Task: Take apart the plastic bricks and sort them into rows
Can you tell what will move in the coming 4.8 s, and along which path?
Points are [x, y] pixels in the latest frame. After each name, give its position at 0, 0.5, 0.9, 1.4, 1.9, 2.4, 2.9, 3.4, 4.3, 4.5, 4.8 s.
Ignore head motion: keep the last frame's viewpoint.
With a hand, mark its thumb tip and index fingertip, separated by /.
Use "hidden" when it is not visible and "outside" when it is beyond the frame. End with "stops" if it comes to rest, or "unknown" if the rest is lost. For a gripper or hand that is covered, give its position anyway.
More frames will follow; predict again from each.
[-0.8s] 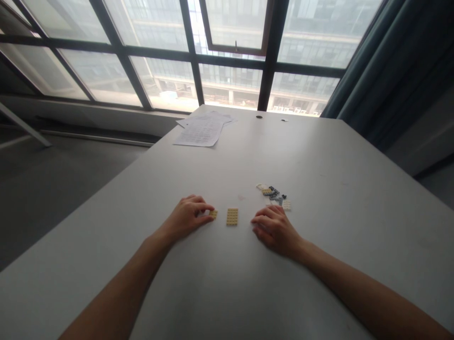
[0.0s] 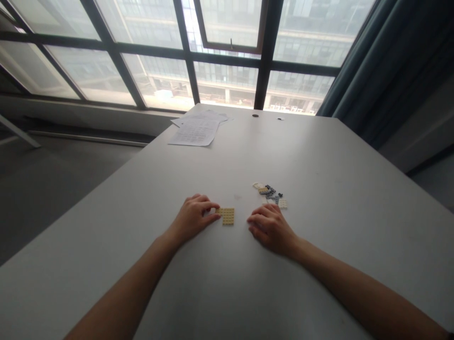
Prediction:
thick tan brick: [262, 191] [262, 191] [262, 191] [258, 192] [254, 193] [246, 172] [239, 173] [237, 174] [246, 213] stops
long gray brick: hidden hidden hidden hidden hidden [265, 193] [265, 193] [269, 193] [253, 212] stops
left hand: [219, 215]/[219, 210] [217, 215]/[218, 203] [217, 200]/[216, 194] [255, 190]/[266, 191] [255, 199]/[255, 190] [241, 174]/[246, 173] [237, 176]/[238, 170] [235, 177]/[235, 171] [243, 217]/[250, 211] stops
right hand: [251, 227]/[248, 224] [259, 219]/[256, 215] [294, 205]/[291, 200] [279, 197]/[277, 194] [285, 203]/[283, 201] [286, 203]/[284, 201] [259, 195]/[268, 191] [263, 193]/[268, 188] [252, 220]/[250, 207] [252, 221]/[252, 206] [250, 220]/[253, 211]

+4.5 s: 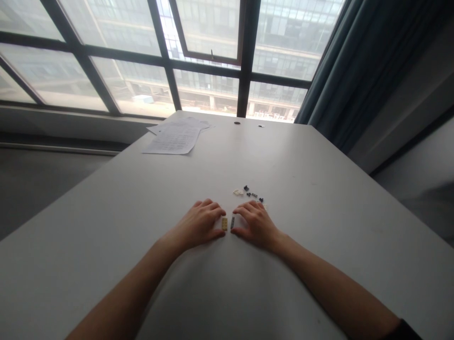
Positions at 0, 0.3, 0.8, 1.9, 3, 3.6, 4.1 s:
left hand: [224, 231]/[227, 219] [225, 228]/[227, 220] [225, 227]/[226, 218] [221, 206]/[219, 198] [219, 208]/[220, 204] [220, 209]/[220, 207] [222, 210]/[224, 206]
right hand: [233, 231]/[233, 215] [231, 230]/[233, 220] [230, 228]/[232, 223] [268, 208]/[267, 200] [264, 212]/[264, 208] [267, 208]/[267, 205] [266, 209]/[265, 202]

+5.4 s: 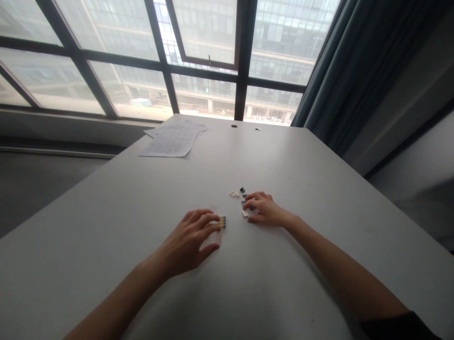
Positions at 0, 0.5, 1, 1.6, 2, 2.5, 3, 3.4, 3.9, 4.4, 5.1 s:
smooth white tile: [219, 239] [219, 249] [231, 255] [234, 251] stops
smooth white tile: [245, 212] [246, 217] [246, 243] [241, 250] stops
narrow gray plate: [253, 206] [253, 206] [253, 206] [253, 206] [253, 206] [255, 206] [242, 212] [242, 214] [223, 198] [224, 199] [228, 203]
narrow white plate: hidden hidden hidden hidden hidden hidden hidden hidden [260, 209] [262, 208] [253, 203]
left hand: [216, 241]/[221, 231] [220, 254]/[221, 246] [230, 256]/[232, 247] [236, 256]/[237, 245] [223, 222]/[223, 216] [232, 207]/[232, 204] [241, 218]/[244, 208] [241, 221]/[243, 213] [222, 203]/[223, 192] [223, 204]/[224, 194] [227, 210]/[229, 199]
right hand: [249, 222]/[245, 211] [246, 221]/[243, 214] [249, 246]/[246, 237] [247, 257]/[242, 242] [260, 213]/[260, 206] [250, 209]/[252, 204] [241, 219]/[242, 210] [240, 221]/[242, 208] [265, 198]/[263, 191] [261, 213]/[261, 206] [253, 208]/[255, 200]

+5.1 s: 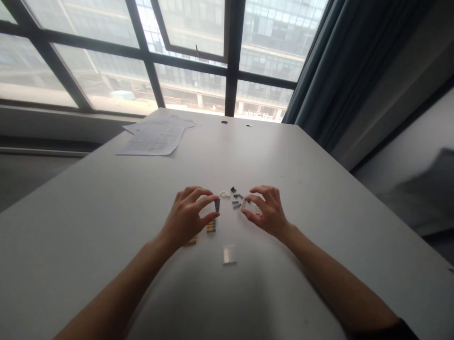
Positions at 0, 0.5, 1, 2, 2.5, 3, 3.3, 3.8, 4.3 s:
narrow gray plate: [217, 205] [224, 224] [227, 224] [233, 213] [227, 221] stops
narrow white plate: [243, 204] [233, 224] stops
left hand: [216, 212]/[218, 200] [224, 230]/[227, 213] [225, 230]/[229, 219] [231, 220]/[235, 211] [224, 227]/[228, 218] [224, 226]/[227, 220] [225, 226]/[228, 220] [225, 226]/[228, 220] [214, 202]/[214, 199]
right hand: [244, 209]/[246, 201] [233, 231]/[233, 218] [233, 231]/[232, 220] [229, 218]/[236, 218] [233, 229]/[232, 220] [232, 228]/[233, 219] [232, 228]/[232, 218] [231, 228]/[231, 218] [252, 201]/[251, 199]

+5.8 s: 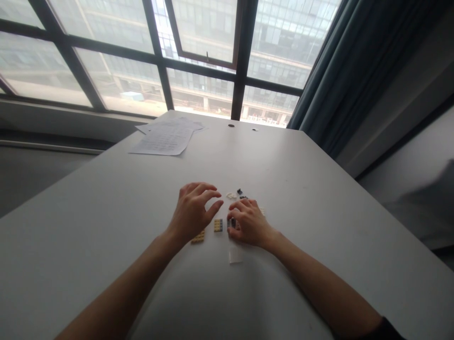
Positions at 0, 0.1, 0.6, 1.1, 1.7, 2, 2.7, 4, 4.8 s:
wide white studded plate: [262, 213] [262, 213] [262, 213] [262, 213] [256, 216] [243, 223] stops
left hand: [221, 200]/[220, 198] [221, 201]/[221, 199] [220, 200]/[219, 198] [217, 198]/[215, 195] [216, 199]/[214, 196] [217, 199]/[215, 197] [215, 197]/[214, 195] [213, 195]/[214, 189] [179, 195]/[181, 195]
right hand: [229, 229]/[228, 221] [230, 229]/[228, 221] [233, 227]/[231, 213] [278, 209]/[273, 202] [257, 219]/[255, 211] [244, 228]/[242, 218] [261, 205]/[260, 198] [260, 209]/[254, 200] [260, 208]/[256, 202]

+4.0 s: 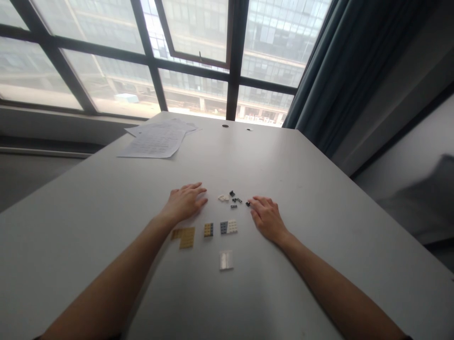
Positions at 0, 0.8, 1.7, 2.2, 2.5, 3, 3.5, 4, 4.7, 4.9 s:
small gray piece: [233, 207] [233, 207] [233, 206] [196, 205] [194, 213] [194, 214] [197, 215] [198, 215] hidden hidden
small gray piece: [240, 200] [240, 200] [240, 201] [217, 206] [203, 213] [202, 215] [201, 214] [201, 215] hidden hidden
left hand: [205, 198]/[206, 192] [168, 199]/[171, 199] [232, 206]/[232, 205] [196, 205]/[195, 208] [193, 212]/[189, 216] [191, 215]/[196, 213] [197, 218]/[196, 220] [174, 193]/[173, 194] [221, 202]/[225, 197] [223, 200]/[223, 196]
right hand: [253, 211]/[248, 201] [253, 210]/[249, 204] [242, 203]/[241, 200] [222, 207]/[222, 207] [204, 214]/[208, 212] [206, 215]/[204, 214] [204, 214]/[203, 211] [232, 187]/[231, 186] [234, 192]/[230, 188] [241, 192]/[238, 189]

